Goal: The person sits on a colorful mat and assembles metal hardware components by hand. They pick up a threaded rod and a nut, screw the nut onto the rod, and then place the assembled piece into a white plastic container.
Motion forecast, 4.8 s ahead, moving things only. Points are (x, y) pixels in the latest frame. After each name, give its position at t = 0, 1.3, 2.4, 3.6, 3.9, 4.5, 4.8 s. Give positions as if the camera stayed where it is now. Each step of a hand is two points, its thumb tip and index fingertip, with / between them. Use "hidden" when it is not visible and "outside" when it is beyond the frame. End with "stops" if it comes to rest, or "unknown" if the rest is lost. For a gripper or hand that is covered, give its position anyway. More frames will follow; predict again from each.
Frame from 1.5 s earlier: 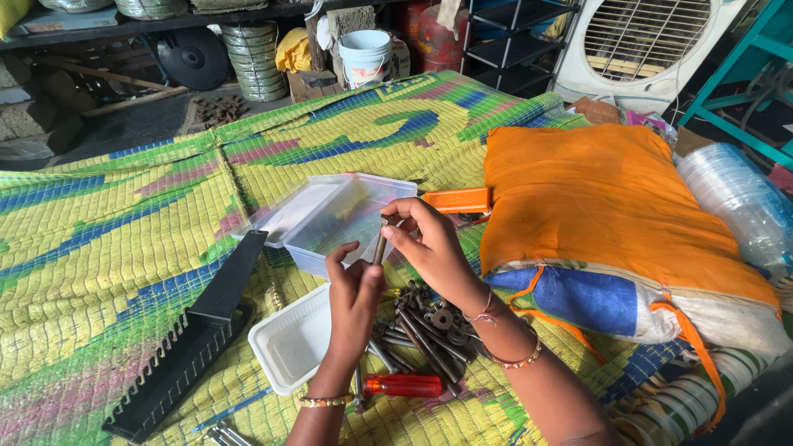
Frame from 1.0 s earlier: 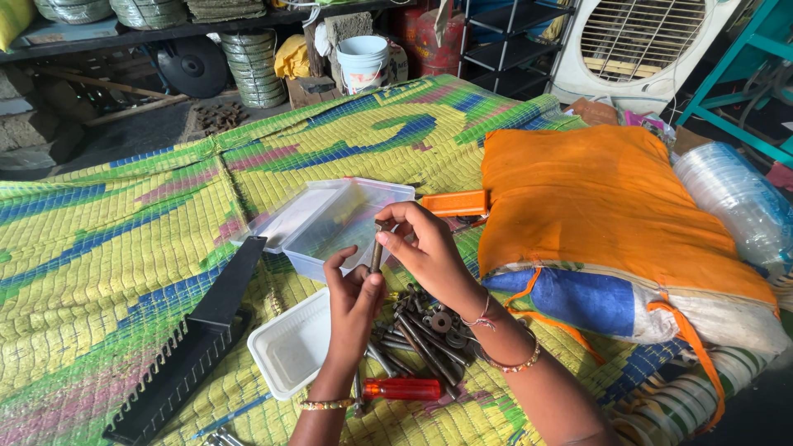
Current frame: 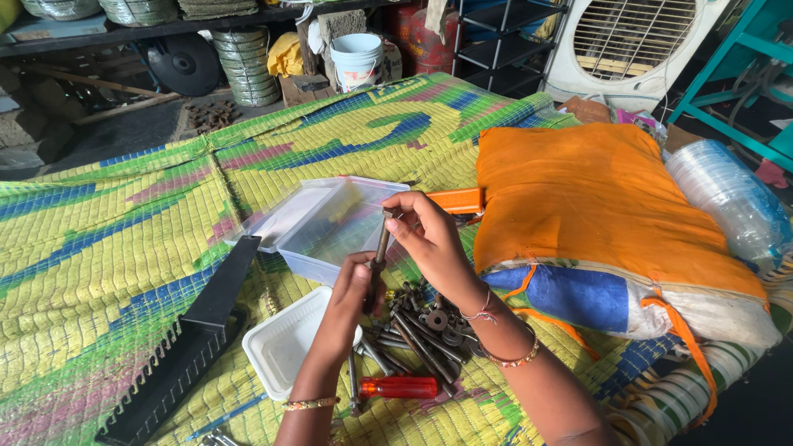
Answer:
left hand: (363, 268)/(381, 260) (366, 269)/(371, 249) (365, 272)/(366, 249) (359, 266)/(373, 247) (357, 264)/(367, 241) stops

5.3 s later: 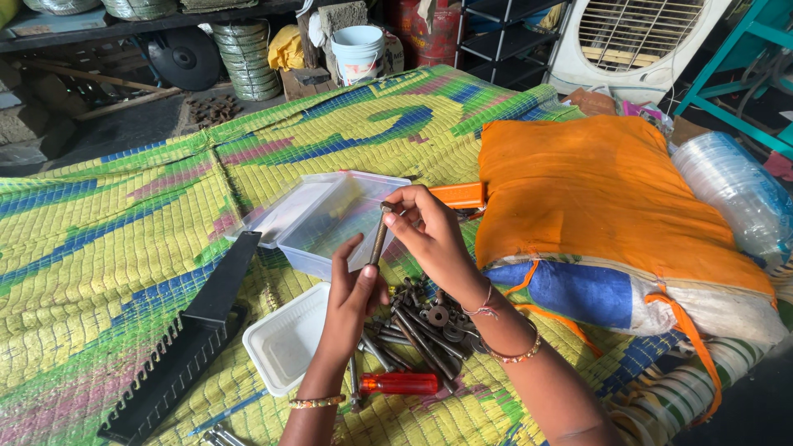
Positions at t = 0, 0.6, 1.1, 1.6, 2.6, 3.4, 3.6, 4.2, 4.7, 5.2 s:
long threaded metal bolt: (378, 244) (378, 246) (373, 245) (375, 238) (372, 245) (372, 246) (370, 248) (363, 249) stops
metal hex nut: hidden hidden hidden (361, 260) (356, 270) (358, 266) (353, 270) (346, 271) (334, 270) (337, 269)
left hand: (368, 264)/(363, 238) (360, 266)/(385, 255) (360, 262)/(373, 248) (361, 264)/(355, 260) (342, 262)/(352, 267) (373, 270)/(338, 245) (334, 259)/(340, 243) (313, 251)/(326, 239) (300, 251)/(307, 240) (313, 253)/(311, 243)

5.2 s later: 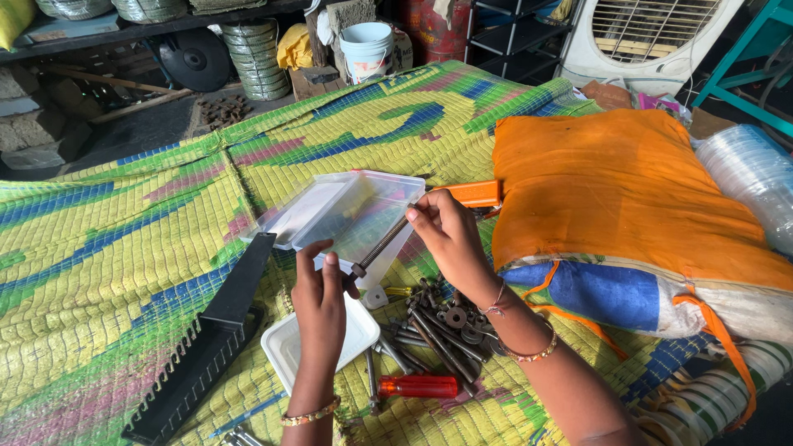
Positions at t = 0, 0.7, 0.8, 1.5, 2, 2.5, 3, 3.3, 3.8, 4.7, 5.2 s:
long threaded metal bolt: (379, 247) (377, 243) (377, 243) (377, 244) (366, 252) (361, 253) (355, 249) stops
metal hex nut: (358, 270) (354, 265) (353, 263) (348, 264) (339, 268) (331, 266) (324, 259) (323, 256) (322, 263) (324, 257) (320, 253)
left hand: (334, 255)/(331, 244) (333, 255)/(323, 242) (347, 255)/(321, 238) (349, 265)/(311, 241) (320, 259)/(299, 250) (317, 258)/(295, 252) (306, 259)/(291, 252) (326, 266)/(296, 250) (302, 257)/(291, 257) (330, 268)/(302, 248) (324, 266)/(292, 243)
right hand: (409, 213)/(419, 214) (410, 211)/(421, 211) (410, 212)/(421, 212) (411, 219)/(407, 214) (406, 223)/(405, 226) (402, 226)/(404, 233) (399, 229)/(401, 236) (397, 230)/(401, 237) (397, 230)/(401, 238) (402, 226)/(405, 236) (401, 225)/(407, 236)

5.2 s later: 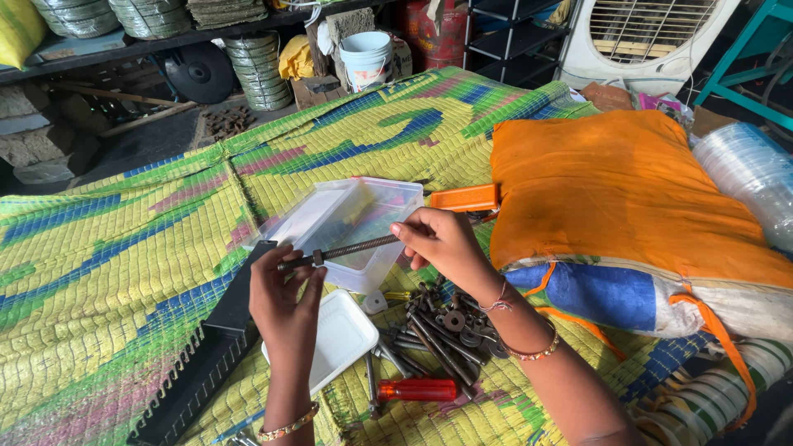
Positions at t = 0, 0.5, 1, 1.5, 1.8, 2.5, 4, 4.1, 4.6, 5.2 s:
long threaded metal bolt: (351, 249) (351, 247) (360, 249) (370, 259) (382, 254) (390, 250) (388, 250) (388, 250) (384, 250) (378, 251)
metal hex nut: (317, 258) (317, 254) (322, 263) (343, 278) (355, 278) (362, 268) (355, 273) (357, 271) (350, 272) (339, 274)
left hand: (322, 271)/(290, 248) (314, 268)/(290, 246) (311, 261)/(283, 236) (310, 260)/(317, 252) (376, 280)/(352, 260) (360, 279)/(343, 260) (337, 264)/(340, 253) (351, 270)/(340, 249) (329, 265)/(326, 246) (325, 274)/(313, 242)
right hand: (396, 229)/(403, 240) (397, 229)/(402, 240) (403, 224)/(403, 235) (410, 219)/(408, 231) (417, 216)/(415, 226) stops

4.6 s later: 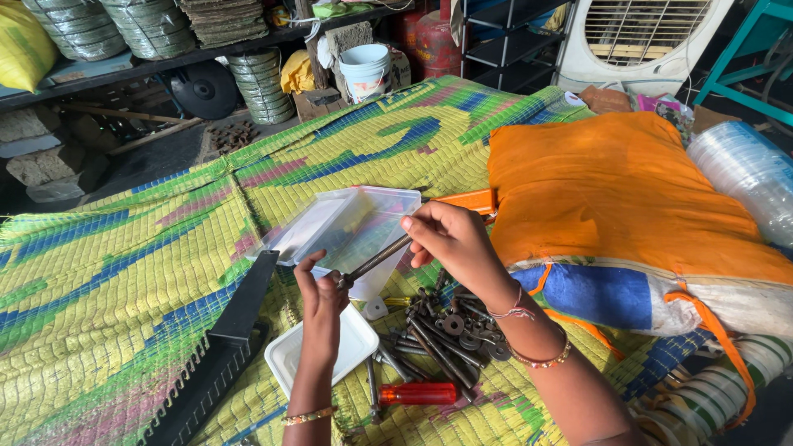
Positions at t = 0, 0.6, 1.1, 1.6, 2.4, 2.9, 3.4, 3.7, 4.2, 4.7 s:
metal hex nut: (346, 281) (335, 283) (340, 288) (331, 289) (333, 289) (331, 297) (332, 283) (330, 279) (328, 279) (333, 290)
left hand: (324, 275)/(322, 256) (320, 284)/(308, 252) (327, 287)/(323, 260) (303, 269)/(326, 268) (303, 269)/(302, 257) (301, 270)/(298, 263) (315, 271)/(319, 268) (314, 278)/(309, 262) (326, 285)/(301, 258) (302, 272)/(289, 259)
right hand: (408, 224)/(409, 234) (406, 225)/(407, 234) (412, 221)/(413, 231) (406, 225)/(406, 235) (409, 223)/(410, 234) (411, 222)/(412, 234) (416, 217)/(413, 227) (421, 212)/(418, 224) (422, 211)/(421, 224) (418, 214)/(414, 223)

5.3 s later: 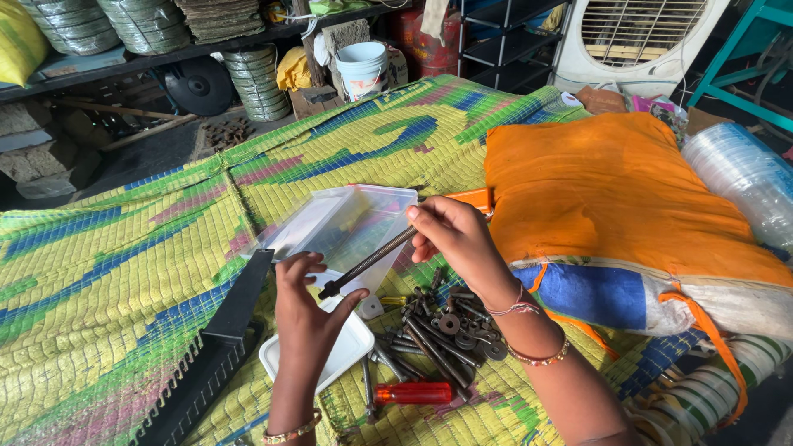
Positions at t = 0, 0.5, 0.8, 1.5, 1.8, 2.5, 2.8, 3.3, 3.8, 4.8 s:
long threaded metal bolt: (373, 258) (375, 262) (383, 284) (299, 280) (295, 280) (293, 283) (290, 283) (281, 282) (279, 283) (286, 294)
metal hex nut: (331, 289) (334, 296) (338, 301) (344, 311) (345, 307) (344, 307) (342, 305) (332, 306) (308, 320) (306, 327)
left hand: (366, 293)/(310, 256) (316, 274)/(297, 254) (378, 298)/(367, 277) (306, 288)/(310, 278) (303, 287)/(307, 276) (302, 292)/(304, 281) (298, 292)/(301, 280) (293, 291)/(294, 278) (290, 296)/(286, 284) (295, 307)/(288, 298)
right hand: (414, 214)/(410, 224) (411, 216)/(410, 229) (395, 236)/(402, 250) (349, 306)/(353, 320) (348, 345)/(336, 283) (337, 345)/(333, 275) (329, 336)/(342, 278) (334, 307)/(321, 278) (311, 336)/(299, 317) (307, 351)/(294, 310)

